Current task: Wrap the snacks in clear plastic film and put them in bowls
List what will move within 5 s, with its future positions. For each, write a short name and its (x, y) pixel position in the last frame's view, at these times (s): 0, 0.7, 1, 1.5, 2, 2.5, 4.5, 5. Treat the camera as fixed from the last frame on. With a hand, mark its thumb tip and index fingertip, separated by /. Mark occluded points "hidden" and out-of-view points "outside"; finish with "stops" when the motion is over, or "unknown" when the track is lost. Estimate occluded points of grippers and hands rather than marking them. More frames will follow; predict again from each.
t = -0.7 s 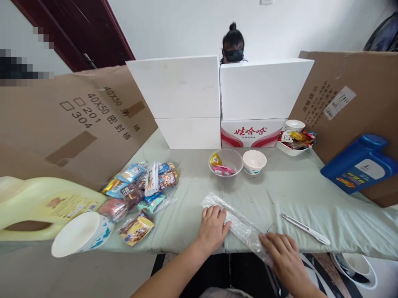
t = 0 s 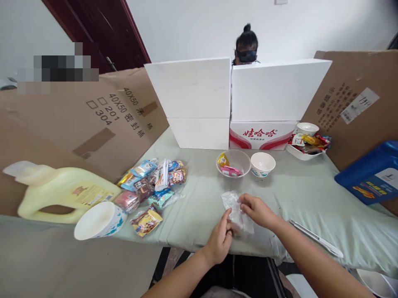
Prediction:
clear plastic film: (237, 213) (238, 213) (236, 209) (242, 227) (236, 215) (238, 213) hidden hidden
yellow and brown snack packet: (146, 221) (146, 221) (146, 221) (146, 221) (146, 221) (146, 221) (156, 214) (238, 230)
white utility knife: (317, 238) (317, 238) (317, 238) (317, 238) (317, 238) (317, 238) (305, 232) (280, 223)
left hand: (231, 232)/(231, 209) (235, 210)/(236, 207) (235, 211)/(240, 203) (239, 224)/(244, 212) (230, 216)/(240, 197) (237, 220)/(238, 219) (162, 218)/(159, 204) (237, 243)/(243, 232)
right hand: (243, 207)/(238, 205) (238, 195)/(234, 190) (240, 230)/(235, 220) (246, 249)/(242, 249) (241, 210)/(237, 208) (242, 206)/(242, 207) (302, 231)/(296, 225) (277, 222)/(267, 213)

